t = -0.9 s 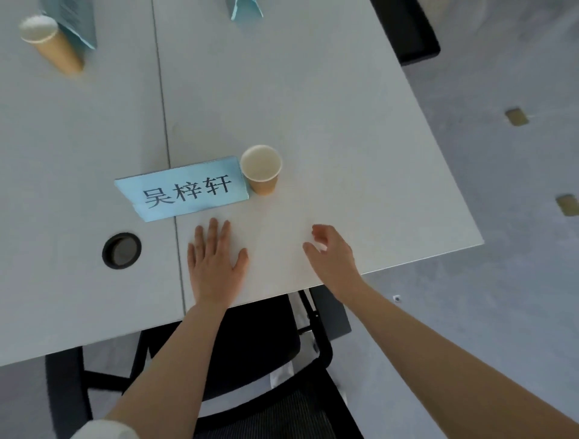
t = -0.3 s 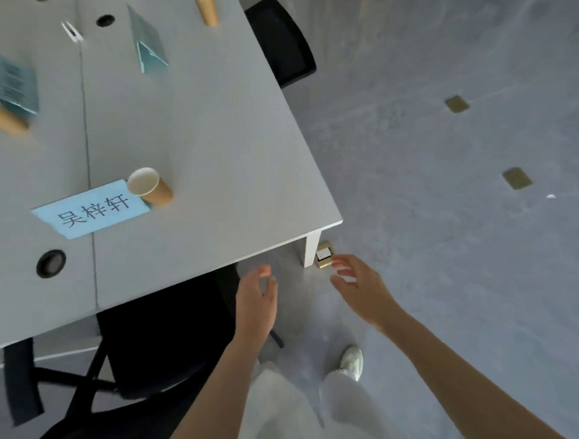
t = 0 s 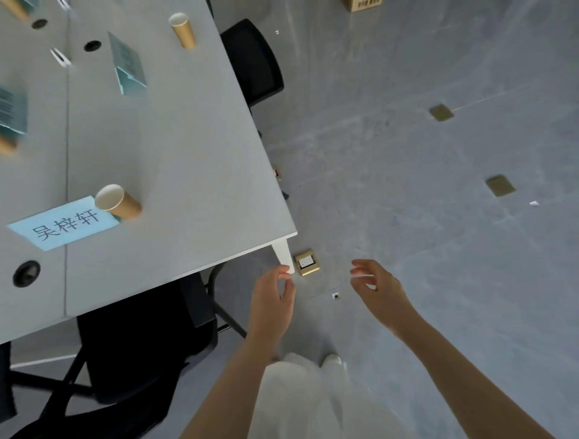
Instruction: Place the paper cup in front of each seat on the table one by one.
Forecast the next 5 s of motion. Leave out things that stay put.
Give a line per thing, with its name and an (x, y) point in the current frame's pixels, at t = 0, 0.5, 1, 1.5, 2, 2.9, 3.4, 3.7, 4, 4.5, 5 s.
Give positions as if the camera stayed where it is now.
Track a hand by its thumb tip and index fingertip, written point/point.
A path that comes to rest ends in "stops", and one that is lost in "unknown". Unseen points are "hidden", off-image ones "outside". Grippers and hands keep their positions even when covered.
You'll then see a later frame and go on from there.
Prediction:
tan paper cup: (182, 31) (182, 31) (182, 31) (182, 31) (182, 31) (182, 31) (184, 34) (171, 28) (137, 26) (119, 45) (125, 51)
left hand: (288, 280)/(289, 269) (292, 196)/(293, 192) (303, 99)/(302, 96) (309, 52)/(304, 52) (247, 36)/(240, 39) (208, 45)/(190, 52) (207, 41)/(192, 57) (180, 56)/(163, 64) (171, 52)/(156, 65) stops
right hand: (354, 279)/(352, 264) (366, 177)/(362, 168) (356, 104)/(351, 98) (339, 25)/(331, 23) outside (196, 19)/(181, 19) (194, 32)/(180, 31) (182, 26)/(169, 24) (148, 24)/(137, 20) (130, 41)/(120, 36) (169, 28)/(160, 28)

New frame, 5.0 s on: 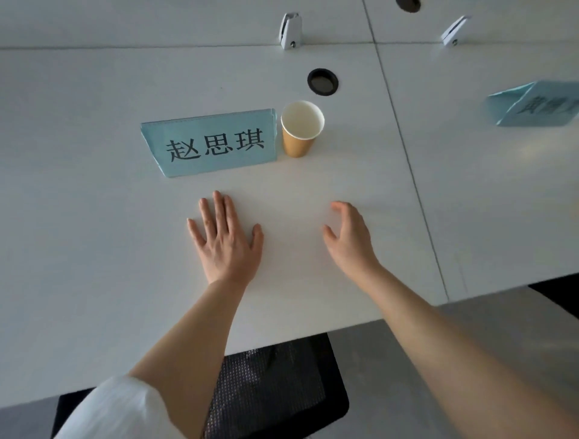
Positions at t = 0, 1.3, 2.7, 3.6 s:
left hand: (253, 227)/(221, 199) outside outside/(553, 194) (570, 180)/(543, 162)
right hand: (327, 228)/(335, 207) outside outside outside

